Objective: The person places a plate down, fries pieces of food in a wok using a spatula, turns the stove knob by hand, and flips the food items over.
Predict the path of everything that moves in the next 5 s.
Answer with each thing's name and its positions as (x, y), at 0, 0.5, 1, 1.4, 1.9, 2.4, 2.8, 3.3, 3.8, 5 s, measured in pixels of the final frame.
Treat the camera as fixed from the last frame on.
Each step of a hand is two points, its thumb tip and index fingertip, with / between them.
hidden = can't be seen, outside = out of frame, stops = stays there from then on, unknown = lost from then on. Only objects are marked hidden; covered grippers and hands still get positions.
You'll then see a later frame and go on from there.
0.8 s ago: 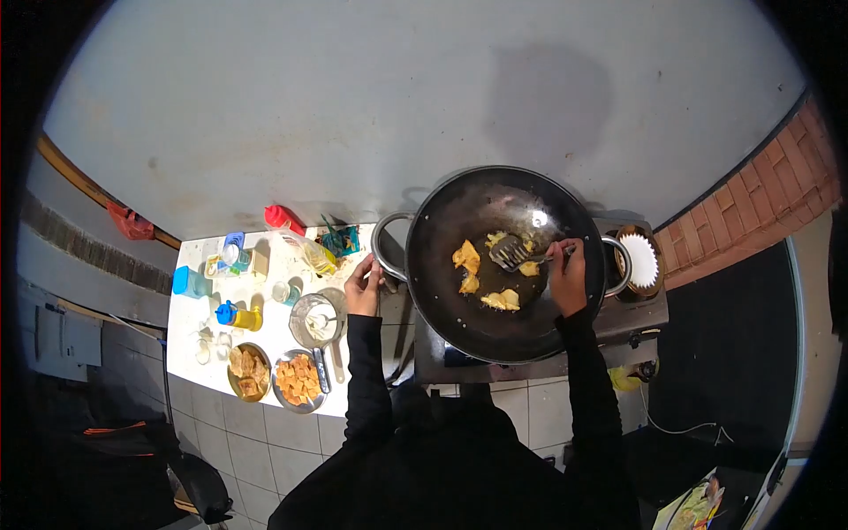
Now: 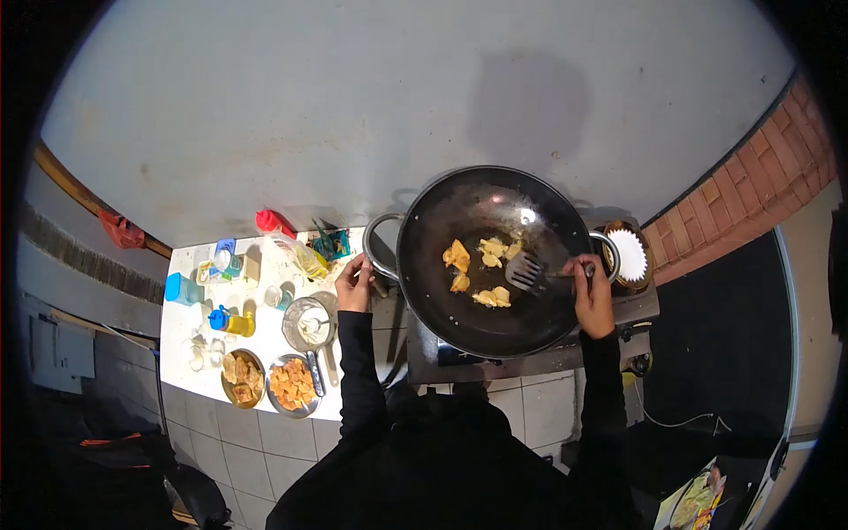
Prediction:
slotted metal spatula: (535, 273) (528, 288) (503, 289) (517, 281) (514, 293) (501, 297) (500, 294) (502, 293) (520, 291) (508, 299)
oblong golden fried piece: (492, 297) (487, 299) (467, 293) (472, 294) (476, 291) (483, 279) stops
left hand: (367, 261)/(365, 255) (369, 265)/(365, 257) (368, 263)/(364, 255) (362, 264)/(357, 255) (357, 266)/(350, 256) (338, 261)/(341, 266) (342, 259)/(342, 259) (353, 258)/(350, 252) (355, 258)/(351, 249) (366, 266)/(357, 251)
right hand: (580, 267)/(578, 263) (570, 288)/(568, 284) (554, 296)/(551, 294) (562, 288)/(559, 284) (545, 297)/(544, 291) (538, 290)/(537, 289) (525, 288)/(534, 284) (531, 284)/(543, 280) (565, 294)/(566, 289) (539, 303)/(536, 300)

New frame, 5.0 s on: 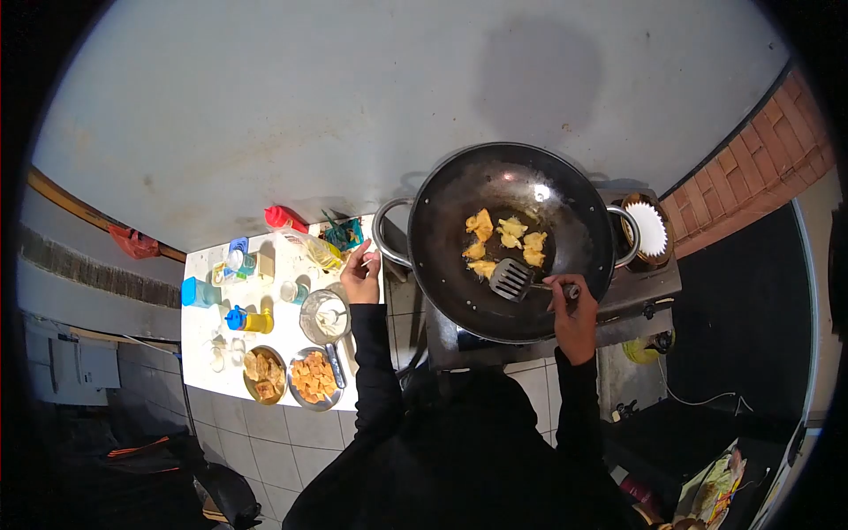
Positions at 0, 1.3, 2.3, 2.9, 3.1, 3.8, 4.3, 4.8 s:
slotted metal spatula: (525, 282) (538, 279) (564, 283) (550, 259) (550, 257) (549, 260) (542, 267) (536, 266)
right hand: (557, 285)/(554, 281) (574, 279)/(573, 279) (606, 282)/(605, 282) (586, 254)/(584, 257) (588, 256)/(586, 260) (575, 259)/(576, 261) (585, 261)/(583, 264) (577, 261)/(576, 265)

